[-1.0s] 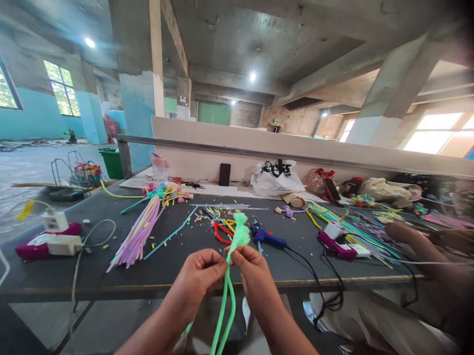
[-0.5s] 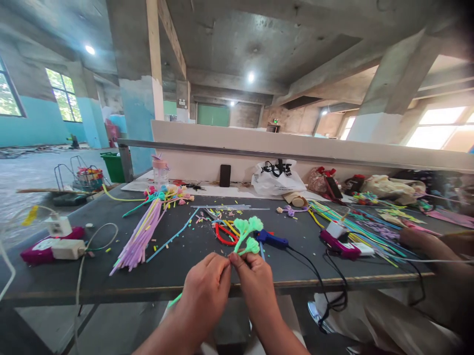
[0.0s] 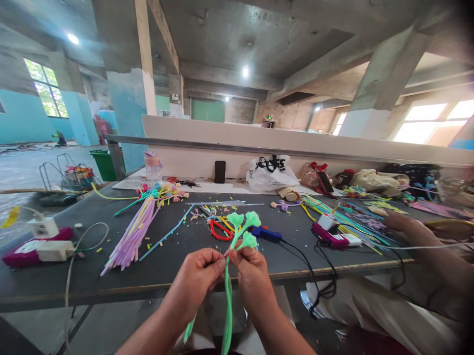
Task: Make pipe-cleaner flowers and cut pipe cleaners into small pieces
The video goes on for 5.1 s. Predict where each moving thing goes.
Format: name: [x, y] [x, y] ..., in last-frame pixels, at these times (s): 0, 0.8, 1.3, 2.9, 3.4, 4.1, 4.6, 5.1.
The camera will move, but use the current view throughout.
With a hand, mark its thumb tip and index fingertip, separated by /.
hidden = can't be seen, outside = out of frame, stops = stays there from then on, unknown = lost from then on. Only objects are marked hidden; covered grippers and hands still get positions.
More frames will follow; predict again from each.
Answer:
green pipe-cleaner flower sprig: [230, 252] [229, 260] [232, 244] [236, 248] [239, 242] [248, 253] [233, 261] [233, 265]
left hand: [230, 259]/[225, 274] [228, 271]/[223, 278] [217, 263]/[221, 273] [199, 280]/[202, 265] unknown
right hand: [228, 252]/[230, 257] [231, 254]/[227, 258] [224, 252]/[228, 265] [237, 242]/[238, 253] [241, 231]/[247, 247] [249, 246]/[251, 264] [231, 257]/[239, 276] [233, 262]/[234, 277]

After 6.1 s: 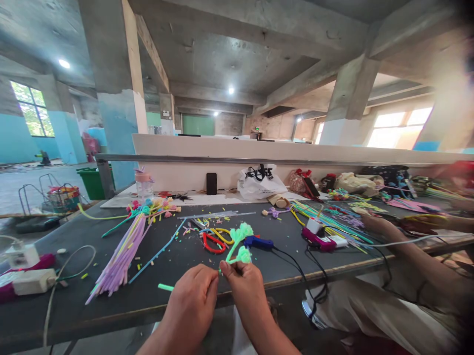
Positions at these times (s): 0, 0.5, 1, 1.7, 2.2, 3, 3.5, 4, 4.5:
green pipe-cleaner flower sprig: [230, 256] [223, 271] [224, 279] [225, 256] [219, 277] [219, 274] [225, 262] [218, 276] [222, 285]
left hand: [218, 280]/[221, 288] [221, 281]/[217, 293] [220, 297]/[215, 302] [211, 284]/[214, 296] [216, 286]/[212, 300] [218, 290]/[213, 299] [209, 283]/[213, 295] [216, 293]/[210, 303] [219, 312]/[214, 315]
right hand: [220, 262]/[224, 275] [223, 266]/[225, 277] [225, 272]/[223, 282] [219, 265]/[221, 279] [218, 270]/[218, 281] [221, 265]/[220, 280] [219, 266]/[225, 281] [215, 271]/[217, 284] [223, 282]/[221, 297]

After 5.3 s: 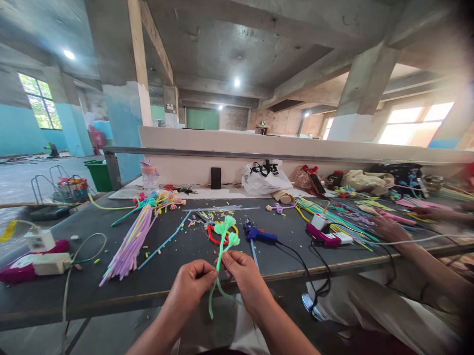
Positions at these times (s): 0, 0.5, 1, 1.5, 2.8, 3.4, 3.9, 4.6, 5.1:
green pipe-cleaner flower sprig: [219, 261] [199, 249] [174, 243] [175, 241] [187, 217] [191, 220] [194, 228] [212, 234] [209, 250]
red and yellow scissors: [216, 233] [216, 233] [212, 230] [220, 225] [219, 282] [221, 280] [216, 238] [209, 240] [209, 240]
left hand: [218, 273]/[215, 282] [201, 259]/[200, 265] [178, 246]/[177, 248] [180, 242]/[179, 244] [193, 223]/[194, 226] [197, 224]/[197, 227] [199, 232]/[195, 237] [205, 246]/[206, 254] [206, 270]/[202, 273]
right hand: [221, 253]/[220, 269] [227, 244]/[223, 245] [218, 230]/[219, 225] [223, 227]/[225, 230] [210, 268]/[218, 279] [213, 260]/[219, 287] [213, 232]/[218, 228] [206, 240]/[214, 244] [205, 256]/[207, 258]

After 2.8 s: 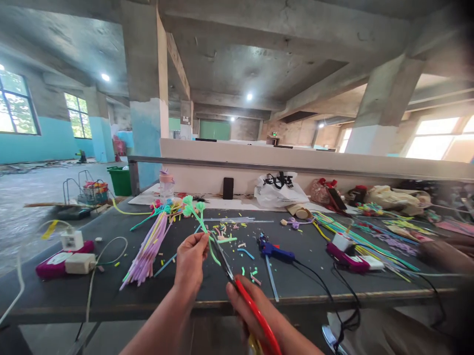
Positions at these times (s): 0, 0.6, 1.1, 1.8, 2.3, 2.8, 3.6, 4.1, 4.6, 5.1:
green pipe-cleaner flower sprig: [203, 228] [207, 231] [210, 240] [227, 248] [227, 265] [222, 268] [238, 281] [229, 275] [244, 273] [239, 289]
red and yellow scissors: [244, 301] [245, 300] [232, 253] stops
left hand: [210, 235]/[209, 238] [213, 236]/[211, 239] [215, 245]/[211, 249] [221, 259]/[222, 269] [223, 286]/[219, 289] [224, 284]/[217, 296] [229, 302]/[222, 308] [226, 290]/[222, 301] [224, 291]/[229, 303] [232, 312]/[230, 318]
right hand: [226, 284]/[233, 298] [228, 276]/[234, 306] [226, 246]/[231, 242] [221, 253]/[229, 259] [224, 271]/[225, 274] [225, 274]/[221, 271] [229, 288]/[233, 292] [228, 276]/[231, 285] [231, 284]/[232, 292] [234, 297]/[236, 299]

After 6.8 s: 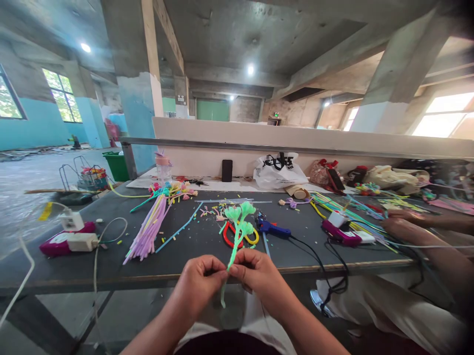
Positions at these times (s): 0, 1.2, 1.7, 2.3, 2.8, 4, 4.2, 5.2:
green pipe-cleaner flower sprig: [234, 251] [242, 255] [242, 265] [235, 253] [246, 254] [232, 257] [220, 252] [219, 247]
left hand: [231, 271]/[224, 280] [235, 274]/[230, 289] [237, 289]/[228, 298] [234, 271]/[227, 283] [225, 274]/[228, 285] [230, 279]/[223, 287] [223, 267]/[215, 272] [224, 261]/[217, 270]
right hand: [228, 266]/[235, 272] [230, 273]/[238, 278] [235, 277]/[238, 279] [230, 268]/[238, 274] [233, 269]/[236, 274] [229, 269]/[228, 271] [231, 266]/[229, 268] [231, 286]/[218, 294]

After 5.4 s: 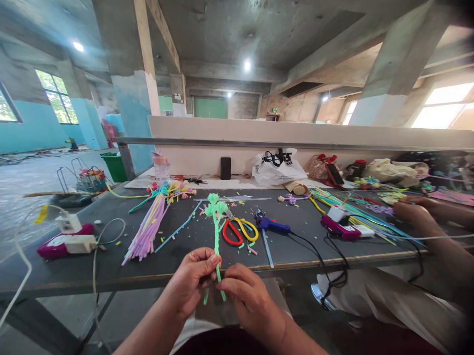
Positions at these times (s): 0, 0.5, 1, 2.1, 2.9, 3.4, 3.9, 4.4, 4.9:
green pipe-cleaner flower sprig: [217, 245] [229, 245] [239, 254] [251, 227] [237, 186] [240, 189] [241, 192] [240, 193] [237, 196]
left hand: [221, 258]/[215, 267] [229, 265]/[220, 278] [232, 274]/[230, 284] [228, 246]/[229, 255] [236, 195]/[231, 200] [237, 200]/[234, 206] [240, 202]/[238, 209] [229, 205]/[231, 209] [235, 203]/[232, 210]
right hand: [230, 286]/[217, 293] [228, 260]/[229, 261] [232, 262]/[236, 269] [234, 242]/[236, 247] [234, 189]/[236, 194] [235, 197]/[237, 200] [240, 195]/[240, 200] [230, 202]/[233, 205] [234, 199]/[235, 202]

